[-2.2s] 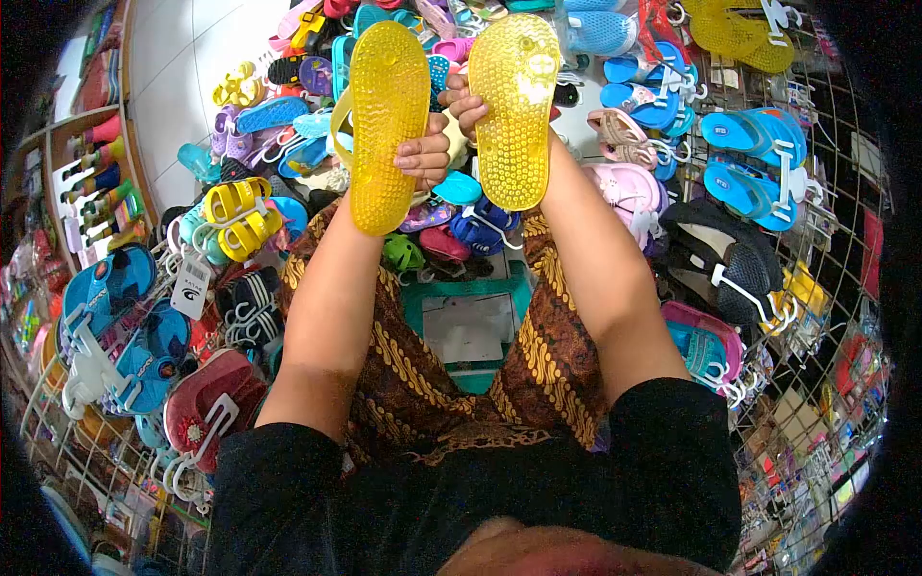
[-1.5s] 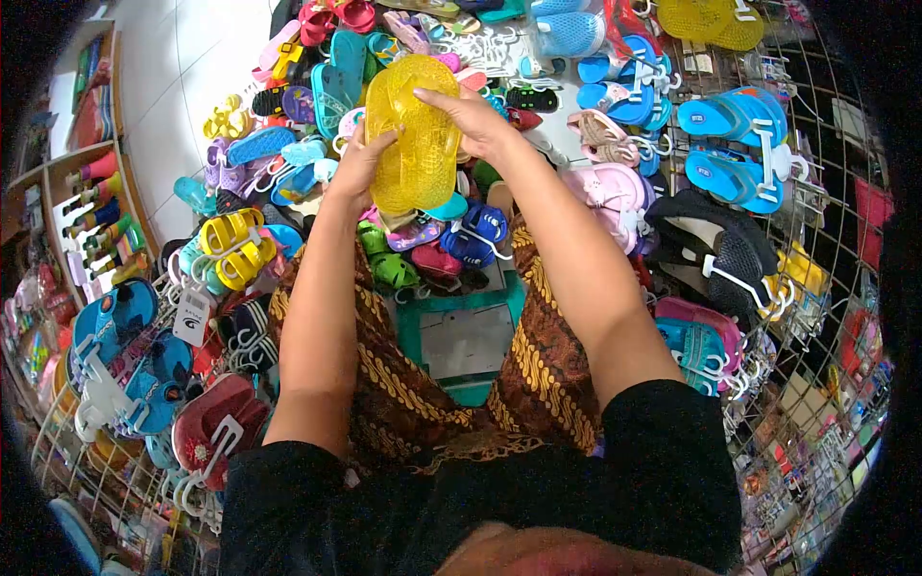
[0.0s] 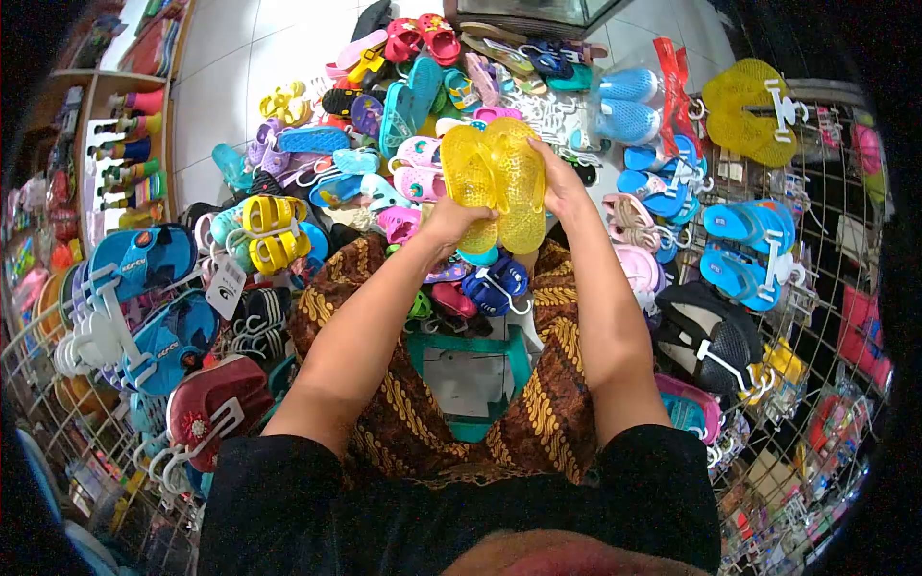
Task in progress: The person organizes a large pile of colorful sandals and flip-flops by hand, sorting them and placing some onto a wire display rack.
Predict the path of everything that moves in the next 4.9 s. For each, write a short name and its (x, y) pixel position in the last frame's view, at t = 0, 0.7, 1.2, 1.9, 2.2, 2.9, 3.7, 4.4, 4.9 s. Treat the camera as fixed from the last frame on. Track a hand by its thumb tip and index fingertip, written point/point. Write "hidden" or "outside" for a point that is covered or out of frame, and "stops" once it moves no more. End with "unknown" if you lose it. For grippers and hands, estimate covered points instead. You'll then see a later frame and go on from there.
yellow translucent flip-flop: (470, 187) (415, 151) (422, 156) (367, 144) (344, 163) (335, 159) (338, 154) stops
yellow translucent flip-flop: (519, 184) (469, 139) (465, 133) (414, 119) (378, 125) (376, 128) (386, 129) stops
khaki cloth: hidden (448, 231) (448, 231) (474, 207) (467, 207) (415, 218) stops
blue polka-dot flip-flop: hidden hidden (478, 144) (478, 144) (478, 144) (478, 144) (474, 200) stops
small bright pink clog: (497, 115) (497, 115) (497, 115) (497, 115) (497, 115) (497, 115) (497, 115) (488, 119) (495, 166)
pair of peach sandals: hidden hidden (511, 145) (511, 145) (511, 145) (474, 143) (471, 134) stops
left hand: (495, 215)/(492, 192) (455, 172)/(444, 156) (460, 175)/(452, 157) (408, 140)/(398, 133) (372, 138)/(371, 136) (378, 142)/(362, 144) (381, 137)/(365, 139) stops
right hand: (528, 138)/(514, 140) (472, 192)/(477, 162) (466, 195)/(471, 152) (522, 174)/(522, 183) (507, 197)/(514, 205) (463, 141)/(479, 131) (482, 223)/(489, 212) (494, 121)/(512, 111) (503, 171)/(495, 169)

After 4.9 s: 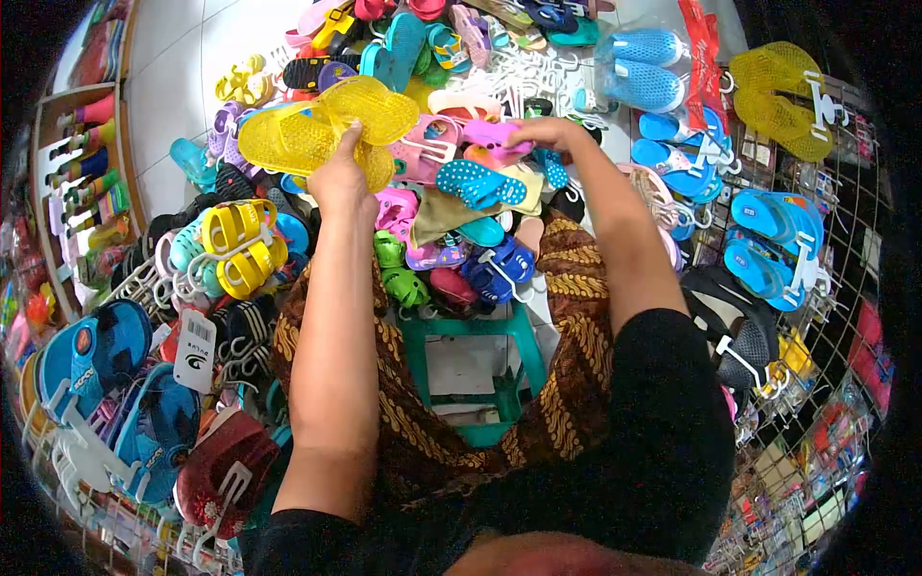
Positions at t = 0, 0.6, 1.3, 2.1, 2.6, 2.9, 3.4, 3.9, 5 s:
yellow translucent flip-flop: (305, 143) (303, 142) (310, 142) (313, 140) (307, 144) (313, 142) (313, 143) (319, 139) (355, 120)
yellow translucent flip-flop: (366, 108) (364, 110) (374, 114) (382, 113) (370, 115) (377, 114) (379, 116) (387, 117) (436, 125)
small bright pink clog: (497, 138) (485, 230) (443, 208) stops
pair of peach sandals: (473, 115) (473, 115) (473, 115) (543, 117) (539, 90) stops
left hand: (360, 123)/(341, 122) (359, 124)/(344, 124) (365, 128)/(350, 128) (369, 130)/(354, 128) (364, 132)/(349, 131) (370, 131)/(355, 130) (370, 133)/(356, 132) (381, 135)/(365, 133) (427, 137)/(411, 128)
right hand: (506, 143)/(496, 139) (504, 246)/(506, 207) (462, 91)/(460, 85) (509, 90)/(520, 81) (460, 88)/(462, 84) (458, 109)/(459, 105) (450, 108)/(447, 100) (457, 104)/(462, 95) (586, 114)/(601, 115)

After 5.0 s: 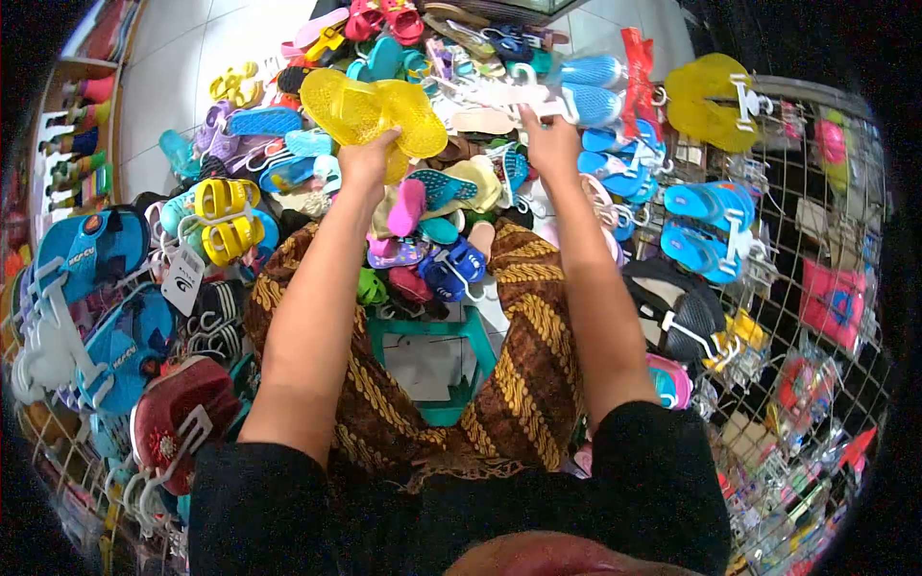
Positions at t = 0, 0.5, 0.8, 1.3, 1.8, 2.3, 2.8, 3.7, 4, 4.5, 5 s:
yellow translucent flip-flop: (346, 112) (358, 99) (378, 98) (454, 157) (453, 149) (447, 148) (444, 146) (458, 156) (431, 184) (408, 166) (452, 219)
yellow translucent flip-flop: (411, 118) (431, 121) (454, 122) (518, 215) (506, 203) (492, 200) (492, 200) (521, 201) (521, 201) (481, 192) (485, 168)
white plastic sandal hanger: (519, 101) (536, 136) (538, 129) (552, 134) (535, 138) (526, 135) (517, 136) (504, 137) (453, 131) (418, 117) (438, 128)
left hand: (402, 130)/(388, 124) (406, 134)/(392, 120) (419, 144)/(408, 124) (463, 222)/(463, 187) (458, 209)/(457, 177) (448, 210)/(448, 180) (449, 206)/(448, 177) (441, 168)/(434, 135) (434, 160)/(431, 151) (406, 136)/(402, 143) (414, 142)/(435, 142)
right hand: (528, 117)/(542, 119) (524, 133)/(522, 129) (545, 125)/(548, 123) (568, 136)/(575, 125) (550, 135)/(554, 122) (534, 132)/(536, 125) (529, 133)/(529, 124) (521, 136)/(516, 122) (495, 141)/(496, 136) (471, 193)/(496, 178) (500, 153)/(464, 145)

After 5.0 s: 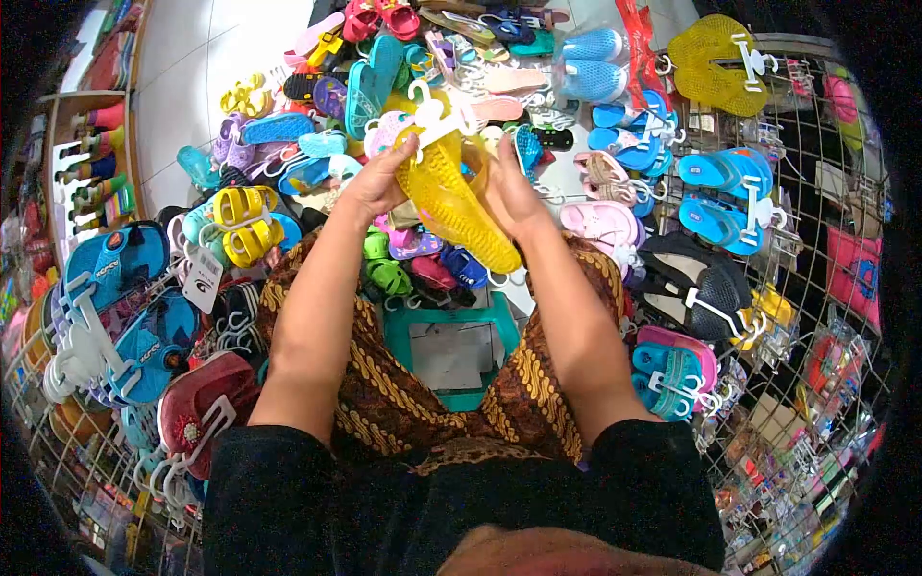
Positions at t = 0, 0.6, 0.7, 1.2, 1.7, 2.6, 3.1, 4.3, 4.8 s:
yellow translucent flip-flop: (455, 204) (439, 196) (421, 190) (397, 175) (400, 161) (545, 145) (696, 65) (698, 66) (690, 57)
yellow translucent flip-flop: (464, 151) (456, 140) (468, 127) (484, 122) (466, 134) (535, 92) (681, 7) (700, 24) (680, 10)
white plastic sandal hanger: (432, 118) (420, 114) (417, 110) (405, 107) (402, 105) (583, 118) (726, 35) (741, 51) (729, 35)
left hand: (409, 134)/(433, 132) (401, 125)/(420, 123) (394, 130)/(406, 128) (387, 125)/(389, 132) (381, 121)/(389, 124) (423, 135)/(417, 130) (417, 130)/(416, 131) (460, 147)/(465, 147) (741, 45)/(721, 39)
right hand: (492, 135)/(457, 131) (461, 127)/(452, 122) (478, 113)/(479, 101) (496, 114)/(494, 100) (474, 131)/(471, 112) (613, 110)/(615, 103) (759, 29)/(754, 27) (766, 39)/(763, 40) (757, 35)/(755, 33)

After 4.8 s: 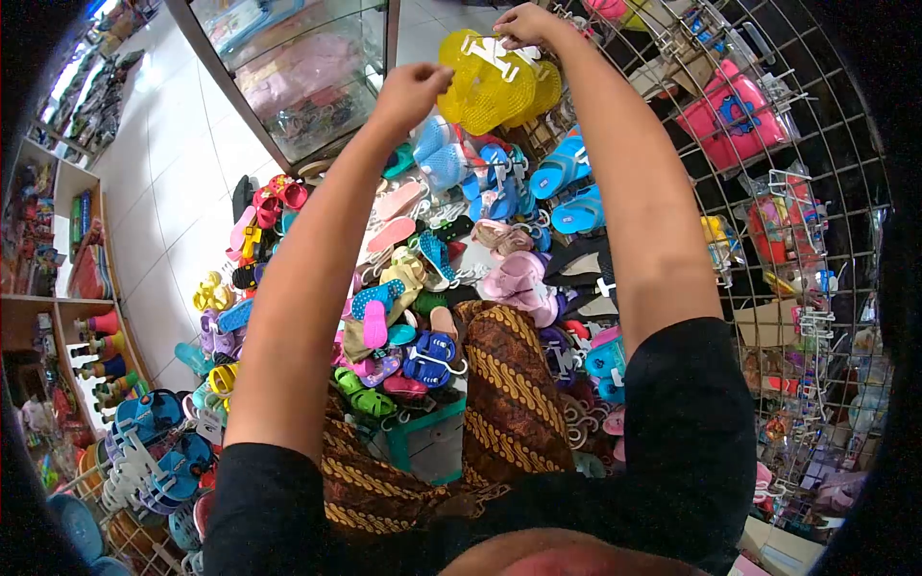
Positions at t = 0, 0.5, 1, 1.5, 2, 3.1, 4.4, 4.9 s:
yellow translucent flip-flop: (487, 95) (506, 96) (517, 101) stops
yellow translucent flip-flop: (464, 60) (484, 82) (491, 73) stops
small bright pink clog: (375, 324) (375, 324) (375, 324) (369, 323) (367, 325) (300, 287) (322, 325) (303, 327)
white plastic sandal hanger: (491, 53) (519, 60) (515, 54) stops
left hand: (451, 73)/(446, 80) (509, 50)/(502, 55) (419, 120)/(412, 121) (353, 340)/(344, 349) (317, 317)/(313, 324) (302, 287)/(304, 286) (239, 306)/(245, 304) (238, 308)/(243, 306)
right hand: (496, 34)/(498, 33) (527, 39)/(529, 34) (448, 88)/(450, 101) (370, 345)/(374, 336) (360, 328)/(360, 316) (324, 258)/(315, 272) (348, 321)/(355, 312) (336, 306)/(320, 286)

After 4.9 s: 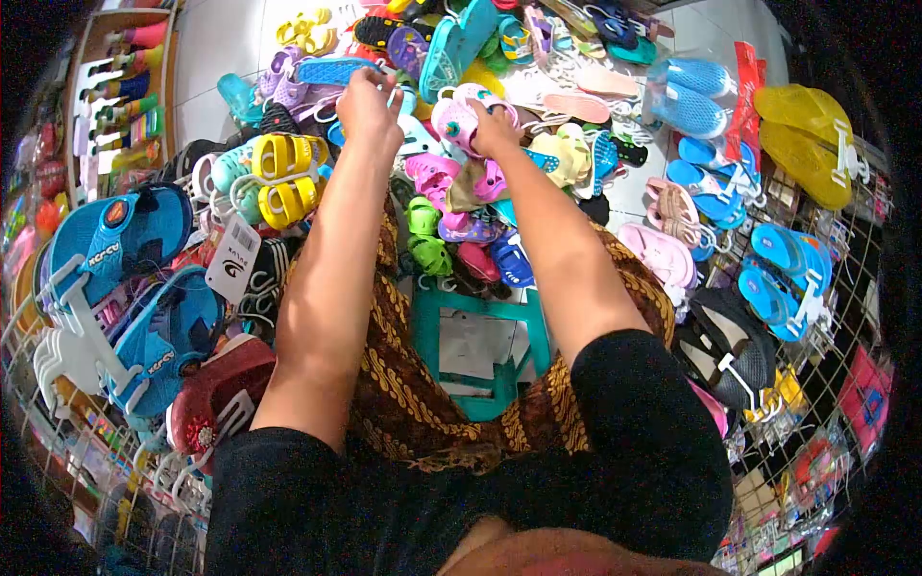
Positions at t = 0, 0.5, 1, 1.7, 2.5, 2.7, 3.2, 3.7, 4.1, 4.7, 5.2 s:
pair of light pink clogs on a hanger: (470, 118) (448, 150) stops
pair of teal flip-flops: (457, 50) (457, 50) (458, 43) (514, 86) (607, 100) stops
yellow translucent flip-flop: hidden (457, 84) (457, 84) (457, 84) (453, 94) (454, 90) (478, 113) (538, 197) (540, 129) (474, 91) (510, 94)
yellow translucent flip-flop: hidden hidden hidden hidden hidden hidden (508, 87) (548, 119) (572, 122) (587, 124) (607, 133)
left hand: (367, 71)/(376, 71) (379, 65)/(384, 69) (392, 63)/(399, 65) (398, 59)/(405, 61) (372, 57)/(377, 58) (378, 56)/(385, 59) (446, 56)/(446, 59) (531, 172)/(517, 136) (529, 114)/(520, 116) (475, 82)/(474, 76) (504, 108)/(501, 83)
right hand: (480, 138)/(475, 102) (445, 123)/(445, 111) (425, 45)/(438, 8) (541, 61)/(555, 79) (478, 76)/(481, 81) (479, 85)/(478, 92) (511, 98)/(505, 100) (603, 135)/(561, 124) (574, 119)/(575, 85) (609, 136)/(621, 103) (646, 110)/(632, 94)

